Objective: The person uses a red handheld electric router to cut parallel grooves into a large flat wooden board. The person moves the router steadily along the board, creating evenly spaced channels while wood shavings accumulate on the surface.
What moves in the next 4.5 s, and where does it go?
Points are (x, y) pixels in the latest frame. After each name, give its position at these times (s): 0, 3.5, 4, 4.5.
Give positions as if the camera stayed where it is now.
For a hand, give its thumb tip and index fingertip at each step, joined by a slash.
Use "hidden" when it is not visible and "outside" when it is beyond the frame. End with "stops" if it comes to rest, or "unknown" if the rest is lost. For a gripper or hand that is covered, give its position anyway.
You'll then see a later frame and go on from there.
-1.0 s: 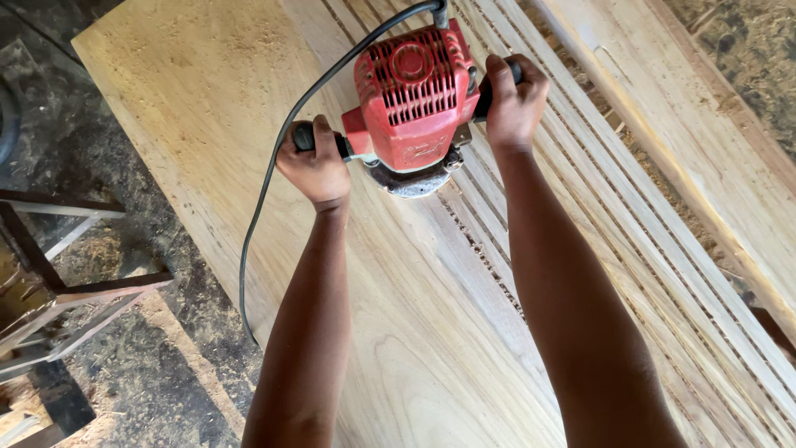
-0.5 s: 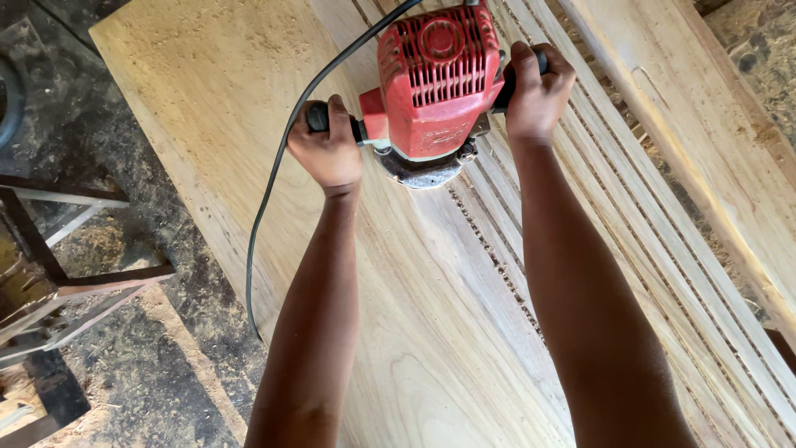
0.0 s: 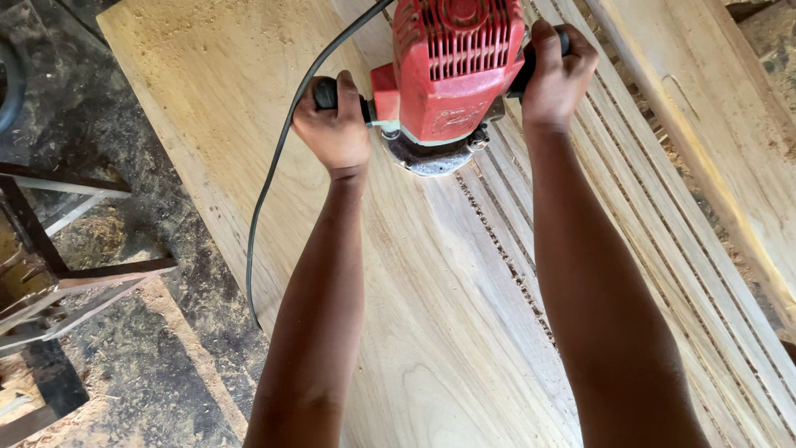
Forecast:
red electric router: (445, 81) hidden hidden outside

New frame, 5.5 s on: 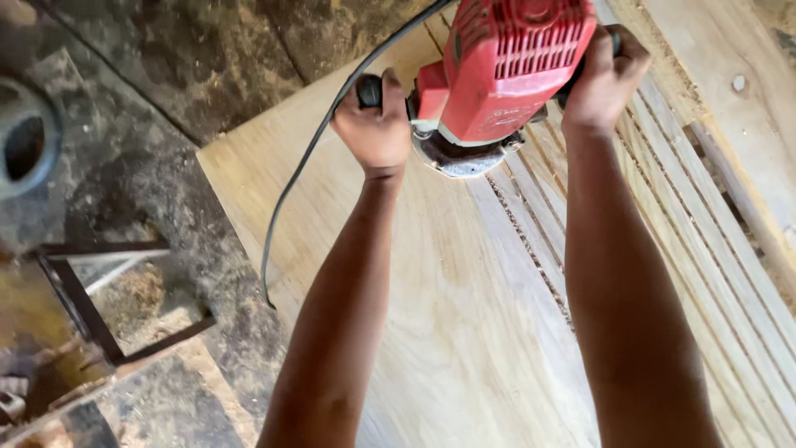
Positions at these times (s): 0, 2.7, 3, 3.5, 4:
red electric router: (498, 82) (487, 90) (525, 99) (513, 105) (483, 146)
left hand: (389, 77)/(389, 102) (382, 64)/(384, 85) (397, 76)/(388, 84) (399, 85)/(387, 99) (230, 89)/(231, 136)
right hand: (599, 40)/(602, 49) (610, 29)/(611, 33) (633, 59)/(645, 58) (598, 65)/(606, 66) (560, 91)/(559, 95)

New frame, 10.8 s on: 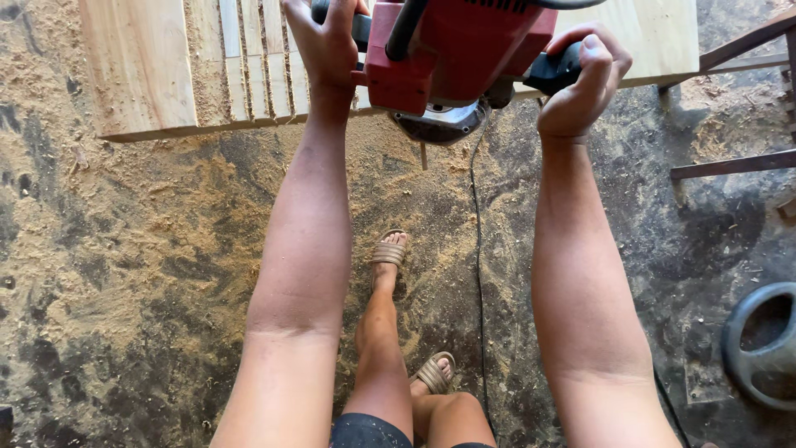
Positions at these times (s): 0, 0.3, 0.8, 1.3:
right hand: (594, 46)/(560, 54) (595, 51)/(564, 57) (590, 57)/(558, 65) (589, 65)/(558, 71)

